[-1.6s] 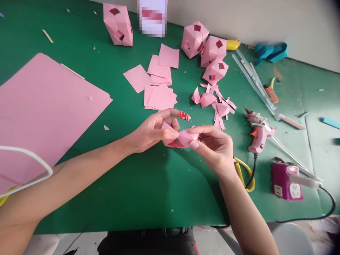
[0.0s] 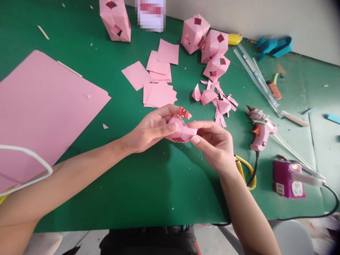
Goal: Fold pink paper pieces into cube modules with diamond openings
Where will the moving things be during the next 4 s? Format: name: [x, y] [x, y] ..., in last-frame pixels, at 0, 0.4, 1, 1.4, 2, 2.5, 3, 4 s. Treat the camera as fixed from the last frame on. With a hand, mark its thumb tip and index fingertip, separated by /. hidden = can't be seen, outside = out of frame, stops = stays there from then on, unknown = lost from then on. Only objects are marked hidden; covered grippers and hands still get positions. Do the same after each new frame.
pink folded paper module: [181, 131] [186, 124] [184, 126] [195, 111] [183, 120] [185, 132] [182, 128] [181, 124]
left hand: [180, 124]/[186, 118] [181, 126]/[183, 110] [183, 125]/[184, 112] [186, 142]/[186, 94] [186, 138]/[188, 105] [187, 151]/[195, 125] [186, 139]/[177, 105] [183, 130]/[171, 99]
right hand: [189, 139]/[190, 126] [199, 133]/[200, 117] [193, 130]/[195, 117] [206, 118]/[206, 109] [195, 132]/[201, 116] [186, 143]/[194, 119] [190, 134]/[192, 114] [184, 131]/[191, 116]

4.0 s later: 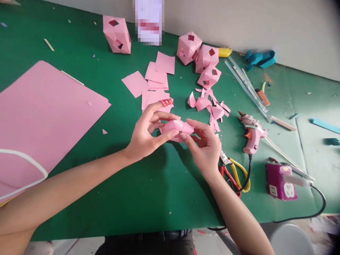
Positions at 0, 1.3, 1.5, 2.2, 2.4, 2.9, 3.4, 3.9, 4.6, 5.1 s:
pink folded paper module: [176, 130] [179, 131] [178, 132] [177, 128] [175, 131] [174, 129] [171, 127] [174, 136] [174, 127] [171, 130]
pink folded paper cone: [202, 103] [202, 103] [202, 103] [202, 103] [202, 103] [202, 103] [202, 103] [204, 103] [194, 128] [194, 136]
left hand: [179, 135]/[167, 107] [178, 136]/[175, 113] [178, 139]/[177, 116] [172, 134]/[178, 110] [176, 148]/[184, 116] [172, 150]/[182, 116] [176, 144]/[182, 113] [175, 139]/[181, 116] [170, 126]/[175, 106] [166, 130]/[160, 124]
right hand: [180, 136]/[186, 121] [180, 139]/[186, 127] [178, 140]/[185, 127] [185, 143]/[189, 135] [185, 145]/[187, 135] [189, 129]/[191, 125] [181, 133]/[185, 126] [201, 107]/[207, 96] [190, 138]/[194, 122] [195, 143]/[193, 132]

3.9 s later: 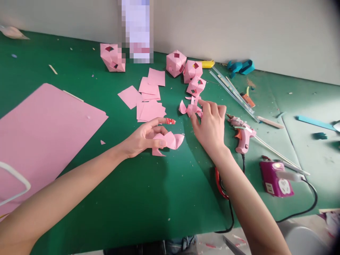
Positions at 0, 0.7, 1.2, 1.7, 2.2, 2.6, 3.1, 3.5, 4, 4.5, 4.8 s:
pink folded paper module: [167, 142] [166, 133] [163, 135] [164, 137] [163, 137] [164, 136] stops
pink folded paper cone: [193, 110] [181, 131] [182, 139] [177, 142] [180, 137] [180, 135] [192, 127] [193, 128] [188, 133] stops
left hand: [167, 144]/[173, 123] [161, 133]/[166, 115] [157, 136]/[153, 132] [162, 139]/[163, 124] [159, 138]/[165, 124] [161, 136]/[164, 123] [160, 134]/[164, 121] stops
right hand: [191, 113]/[195, 103] [180, 141]/[183, 127] [185, 146]/[182, 136] [178, 147]/[180, 136] [183, 142]/[186, 124] [181, 143]/[186, 121] [193, 129]/[192, 117] [196, 128]/[191, 130] [193, 134]/[189, 124] [190, 135]/[189, 130] [193, 133]/[189, 129]

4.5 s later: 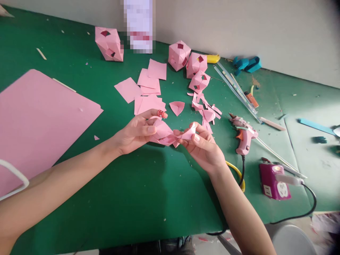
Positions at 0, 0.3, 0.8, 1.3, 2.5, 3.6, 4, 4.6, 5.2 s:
pink folded paper module: [164, 133] [164, 133] [163, 133] [164, 137] [165, 140] [164, 143] [163, 148] stops
pink folded paper cone: [189, 132] [189, 132] [181, 137] [182, 139] [184, 140] [179, 144] [178, 146] stops
left hand: [158, 130]/[163, 116] [158, 130]/[164, 116] [162, 139]/[166, 121] [161, 144]/[168, 125] [163, 146]/[169, 128] [164, 147]/[167, 134] [163, 150]/[164, 138] [160, 153]/[165, 139] [161, 155]/[165, 141]
right hand: [191, 135]/[190, 129] [194, 132]/[190, 128] [184, 135]/[184, 128] [184, 139]/[183, 129] [186, 139]/[182, 129] [180, 145]/[176, 134] [179, 147]/[175, 135] stops

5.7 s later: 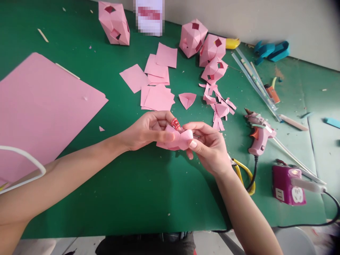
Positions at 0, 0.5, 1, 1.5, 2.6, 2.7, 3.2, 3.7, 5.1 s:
pink folded paper module: [168, 139] [179, 116] [171, 106] [173, 105] [183, 124] [182, 124] [181, 128] [183, 126] [182, 115]
joined pair of pink paper cones: hidden [164, 147] [161, 152] [161, 145] [181, 151] [181, 153] [181, 152] [186, 143] [187, 126]
left hand: [176, 136]/[176, 130] [170, 118]/[171, 108] [165, 107]/[166, 100] [167, 111]/[166, 102] [174, 123]/[176, 114] [174, 122]/[175, 113] [174, 124]/[179, 116] [171, 125]/[177, 112] [174, 120]/[174, 106]
right hand: [187, 143]/[184, 128] [198, 128]/[194, 113] [167, 156]/[163, 149] [165, 154]/[163, 146] [183, 156]/[191, 159] [184, 158]/[189, 159] [185, 158]/[185, 158] [193, 136]/[188, 122] [187, 132]/[191, 124]

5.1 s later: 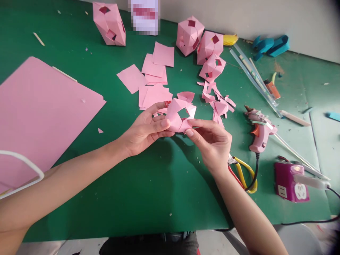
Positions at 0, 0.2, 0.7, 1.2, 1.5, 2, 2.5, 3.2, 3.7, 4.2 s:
pink folded paper module: [180, 115] [180, 115] [181, 115] [182, 118] [182, 120] [183, 122] [182, 131] [182, 130] [181, 132] [184, 128]
left hand: [171, 119]/[172, 105] [172, 117]/[171, 105] [173, 121]/[172, 104] [173, 120]/[173, 106] [174, 124]/[175, 108] [178, 132]/[180, 109] [178, 129]/[178, 113] [177, 127]/[173, 111] [176, 134]/[176, 112] [180, 146]/[179, 109]
right hand: [185, 131]/[190, 123] [185, 130]/[189, 122] [185, 131]/[196, 113] [188, 129]/[193, 123] [187, 132]/[193, 124] [189, 131]/[198, 110] [193, 131]/[190, 112] [193, 132]/[191, 119] [190, 136]/[184, 127] [196, 129]/[188, 114]

